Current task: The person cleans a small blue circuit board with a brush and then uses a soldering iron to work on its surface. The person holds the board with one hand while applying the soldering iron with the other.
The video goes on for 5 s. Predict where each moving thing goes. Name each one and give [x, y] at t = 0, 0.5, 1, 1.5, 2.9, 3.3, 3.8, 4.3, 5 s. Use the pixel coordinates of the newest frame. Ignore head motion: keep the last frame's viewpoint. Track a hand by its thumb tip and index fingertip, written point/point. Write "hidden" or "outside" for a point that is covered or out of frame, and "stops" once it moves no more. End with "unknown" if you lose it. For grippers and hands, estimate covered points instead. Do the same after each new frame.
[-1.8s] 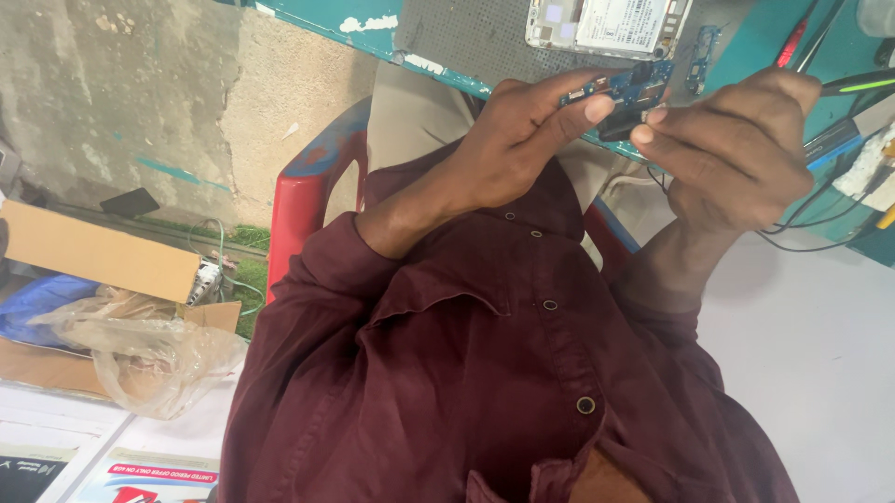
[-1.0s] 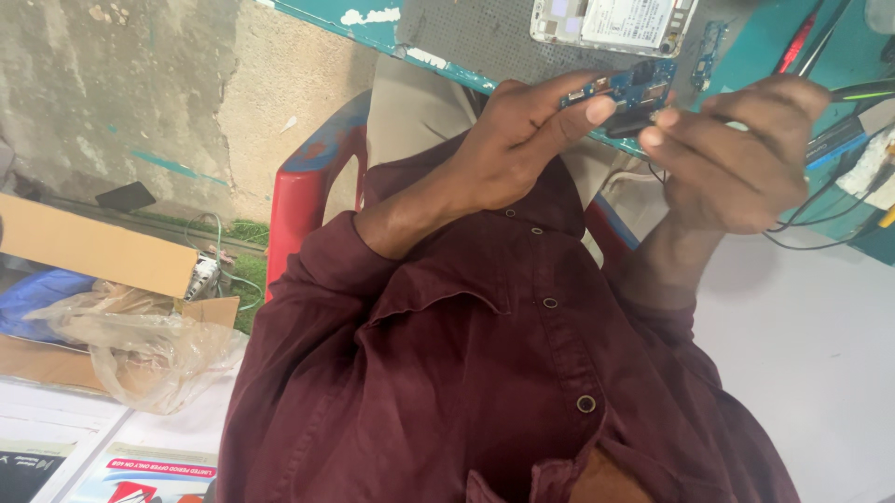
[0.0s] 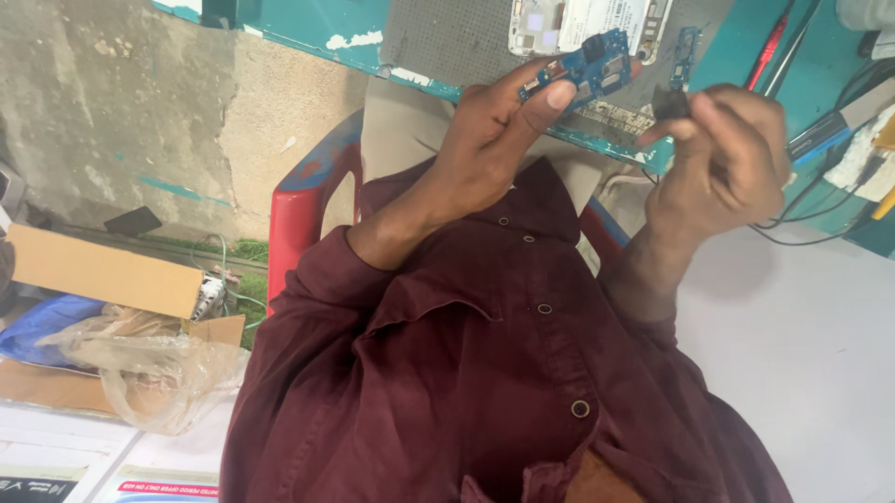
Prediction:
small blue circuit board with silver shields: [585, 70] [587, 71] [596, 63] [579, 63] [591, 70] [597, 75] [592, 70] [580, 62] [567, 62]
green and black brush: [674, 112] [608, 175] [598, 130] [601, 105] [703, 124] [715, 108] [717, 97] [715, 91] [654, 107]
left hand: [559, 93]/[591, 68] [565, 91]/[595, 73] [565, 87]/[602, 79] [557, 79]/[593, 72] [572, 82]/[605, 65] [578, 95]/[598, 91] [576, 89]/[590, 97] [563, 83]/[584, 81] [556, 71]/[581, 65]
right hand: [681, 109]/[696, 102] [632, 133]/[630, 112] [596, 130]/[609, 126] [597, 103]/[602, 111] [635, 129]/[632, 122] [616, 130]/[609, 135] [617, 119]/[611, 115] [616, 100]/[610, 102] [642, 111]/[656, 95]

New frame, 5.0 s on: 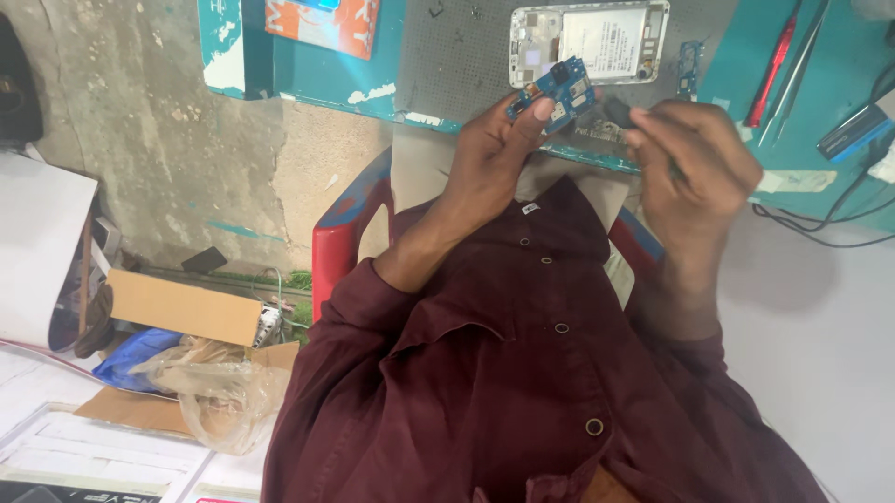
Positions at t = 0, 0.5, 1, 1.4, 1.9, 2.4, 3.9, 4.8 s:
small blue circuit board with silver shields: [557, 95] [558, 88] [550, 82] [551, 78] [550, 74] [545, 73] [549, 93] [529, 97]
green and black brush: [643, 129] [572, 151] [568, 143] [581, 129] [576, 133] [573, 129] [678, 86] [662, 108]
left hand: [545, 106]/[573, 96] [537, 106]/[575, 92] [529, 103]/[563, 86] [532, 92]/[562, 84] [529, 97]/[561, 86] [524, 92]/[557, 92] [533, 99]/[561, 102] [514, 97]/[545, 98]
right hand: [634, 133]/[642, 118] [574, 146]/[577, 142] [571, 149]/[572, 135] [588, 131]/[585, 118] [582, 121]/[584, 114] [583, 130]/[584, 117] [577, 109]/[567, 117] [656, 110]/[666, 82]

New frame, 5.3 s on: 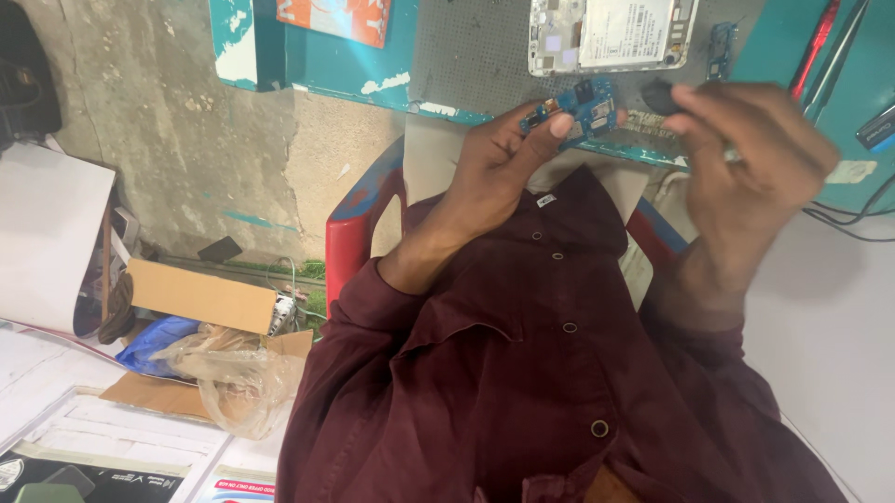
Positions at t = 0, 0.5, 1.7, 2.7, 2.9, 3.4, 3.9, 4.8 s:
small blue circuit board with silver shields: [576, 110] [582, 126] [552, 121] [545, 115] [551, 118] [556, 119] [553, 106] [562, 103]
green and black brush: [677, 103] [726, 160] [734, 168] [708, 142] [682, 122] [646, 135] [591, 127] [625, 100]
left hand: [559, 126]/[588, 120] [561, 138]/[589, 142] [532, 136]/[568, 121] [521, 123]/[558, 121] [526, 122]/[568, 112] [533, 128]/[568, 114] [540, 121]/[571, 104] [551, 122]/[576, 113]
right hand: [668, 112]/[687, 95] [638, 142]/[673, 108] [657, 126]/[675, 124] [629, 208]/[665, 90] [693, 144]/[666, 60] [641, 131]/[652, 107] [587, 136]/[585, 125] [624, 100]/[621, 90]

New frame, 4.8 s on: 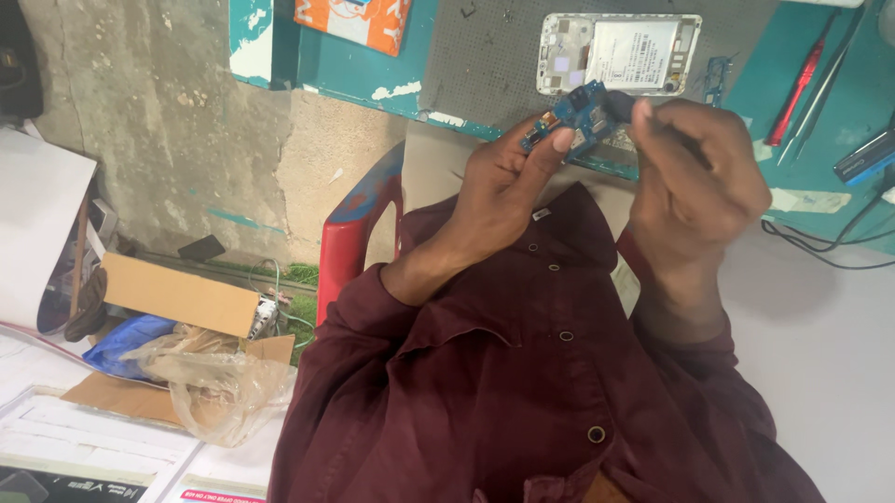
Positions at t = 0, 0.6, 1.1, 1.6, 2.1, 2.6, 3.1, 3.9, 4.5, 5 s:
small blue circuit board with silver shields: [575, 120] [572, 123] [554, 116] [570, 143] [568, 170] [562, 176] [566, 181] [563, 174] [560, 175] [558, 156]
green and black brush: [638, 120] [635, 113] [614, 119] [742, 133] [709, 125] [701, 93] [647, 114] [710, 109] [689, 113] [698, 78]
left hand: [564, 137]/[586, 130] [568, 139]/[585, 136] [548, 126]/[565, 119] [562, 151]/[575, 155] [558, 173]/[577, 165] [553, 174]/[576, 164] [563, 187]/[578, 180] [559, 183]/[580, 173] [554, 183]/[574, 179] [548, 163]/[556, 163]
right hand: [636, 120]/[636, 110] [626, 120]/[623, 102] [617, 131]/[610, 117] [662, 145]/[657, 134] [667, 157]/[643, 162] [657, 143]/[615, 143] [627, 155]/[600, 165] [667, 127]/[635, 139] [669, 142]/[629, 148] [675, 116]/[650, 113]

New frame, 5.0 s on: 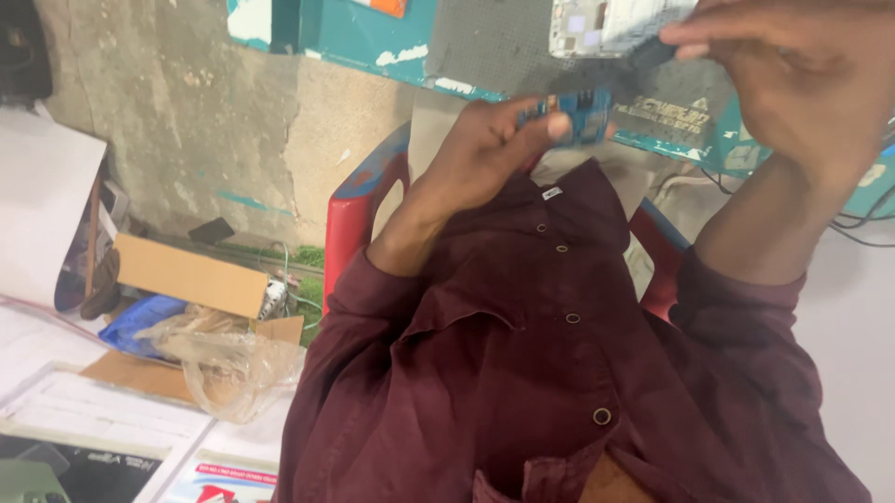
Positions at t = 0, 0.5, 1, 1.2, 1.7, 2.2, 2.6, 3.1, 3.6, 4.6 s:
small blue circuit board with silver shields: [571, 119] [560, 89] [569, 74] [570, 75] [562, 62] [563, 59] [564, 55] [570, 88] [599, 113] [630, 175]
green and black brush: [727, 22] [765, 78] [712, 88] [695, 103] [726, 78] [686, 67] [689, 64] [701, 55] [751, 121] [768, 176]
left hand: [560, 125]/[569, 127] [540, 92]/[578, 79] [554, 84]/[586, 77] [557, 82]/[585, 74] [545, 70]/[580, 62] [489, 44]/[574, 84] [517, 54]/[575, 81] [575, 119]/[587, 86] [586, 134]/[607, 95] [574, 201]/[577, 181]
right hand: [700, 68]/[673, 64] [691, 98]/[655, 83] [624, 104]/[604, 106] [603, 114]/[589, 124] [623, 79]/[604, 81] [591, 83]/[565, 84] [601, 78]/[566, 77] [598, 84]/[569, 78] [604, 126]/[634, 90] [662, 189]/[675, 178]

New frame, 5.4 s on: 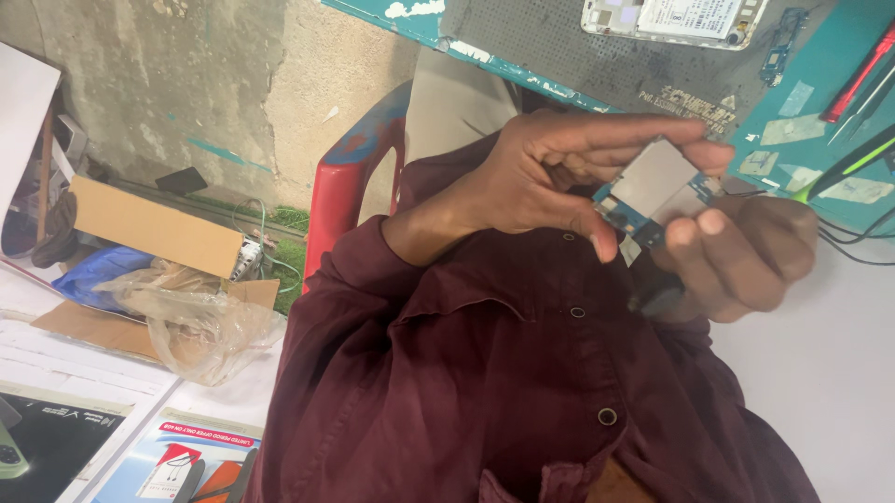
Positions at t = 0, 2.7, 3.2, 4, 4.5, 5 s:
small blue circuit board with silver shields: [656, 193] [618, 116] [623, 128] [644, 56] [645, 30] [669, 1]
green and black brush: [783, 210] outside stops
yellow-handled soldering iron: hidden hidden outside [693, 146] [673, 104] [672, 116]
left hand: [611, 251]/[670, 126] [593, 138]/[631, 66] [596, 146]/[638, 77] [622, 49]/[658, 33] [619, 27]/[641, 14] [626, 12]/outside
right hand: [670, 228]/[679, 225] outside outside [659, 178]/[685, 166] [667, 127]/[671, 126] [667, 140]/[672, 134]

